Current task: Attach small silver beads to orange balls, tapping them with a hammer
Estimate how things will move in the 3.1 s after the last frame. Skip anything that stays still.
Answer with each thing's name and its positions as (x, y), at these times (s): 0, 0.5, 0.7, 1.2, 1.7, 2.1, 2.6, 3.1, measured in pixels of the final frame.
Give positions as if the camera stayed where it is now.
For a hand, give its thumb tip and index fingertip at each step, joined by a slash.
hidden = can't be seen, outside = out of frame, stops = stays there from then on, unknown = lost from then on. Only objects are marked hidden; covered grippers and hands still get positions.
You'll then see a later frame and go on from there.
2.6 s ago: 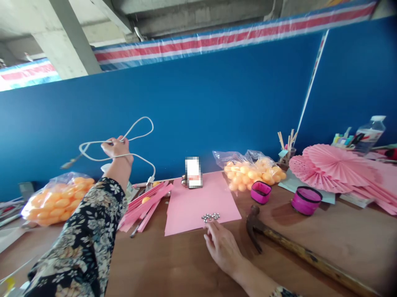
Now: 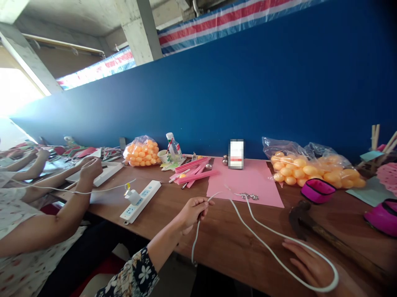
white USB cable: (261, 235) (242, 245) (236, 244) (248, 222) (249, 226) (244, 214) (239, 216) (236, 207)
left hand: (210, 202)/(215, 205) (199, 213)/(202, 217) (196, 206)/(200, 207) (228, 203)/(235, 203) (237, 195)/(241, 191) (222, 192)/(221, 186) (212, 207)/(207, 200) (223, 217)/(226, 208)

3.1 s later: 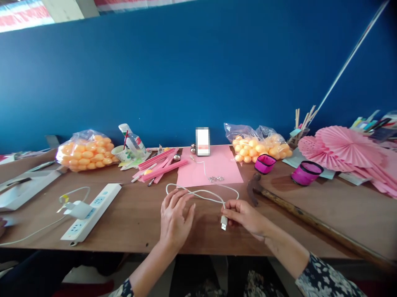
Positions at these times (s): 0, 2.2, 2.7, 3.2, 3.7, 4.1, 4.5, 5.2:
white USB cable: (202, 193) (200, 201) (196, 198) (184, 194) (183, 196) (183, 196) (179, 198) (170, 205)
left hand: (190, 205)/(193, 196) (182, 200)/(181, 196) (186, 201)/(185, 197) (171, 179)/(173, 181) (166, 188)/(165, 186) (166, 189)/(166, 188) (159, 190)/(159, 188) (155, 181)/(156, 182)

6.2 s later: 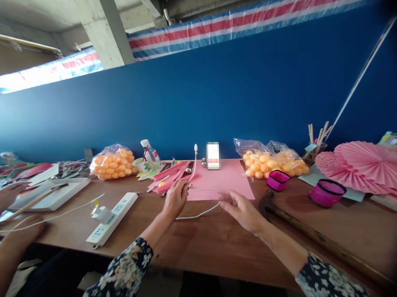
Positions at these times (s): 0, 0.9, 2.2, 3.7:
white USB cable: (189, 217) (181, 218) (177, 220) (177, 220)
left hand: (187, 186)/(189, 185) (214, 227)/(219, 229) (209, 222)/(211, 219) (213, 224)/(213, 215)
right hand: (222, 203)/(219, 194) (219, 204)/(215, 200) (219, 233)/(214, 221) (222, 229)/(217, 227)

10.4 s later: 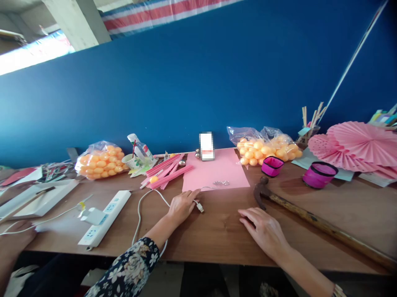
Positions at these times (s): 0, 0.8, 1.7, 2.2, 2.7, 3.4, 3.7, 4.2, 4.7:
white USB cable: (140, 216) (139, 217) (151, 192) (148, 189) (139, 191) (127, 196) (128, 201) (130, 201) (124, 206)
left hand: (195, 200)/(199, 190) (200, 215)/(204, 204) (183, 231)/(191, 224) (176, 224)/(188, 221) (159, 223)/(174, 222) (161, 220)/(167, 213) (164, 226)/(169, 215) (187, 253)/(192, 233) (188, 238)/(193, 237)
right hand: (245, 217)/(239, 213) (215, 219)/(214, 215) (228, 216)/(227, 214) (231, 214)/(231, 213) (233, 216)/(232, 215) (227, 217)/(222, 214) (232, 216)/(226, 212) (229, 225)/(221, 218) (223, 225)/(225, 228)

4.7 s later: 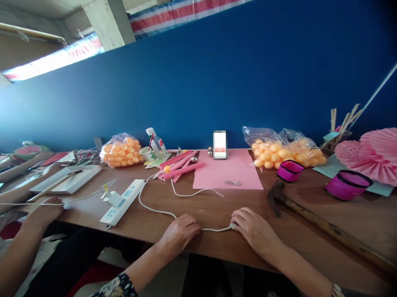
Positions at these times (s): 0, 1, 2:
left hand: (198, 230)/(202, 230) (201, 226)/(206, 219) (213, 221)/(215, 212)
right hand: (233, 223)/(234, 227) (239, 223)/(232, 217) (239, 222)/(235, 210)

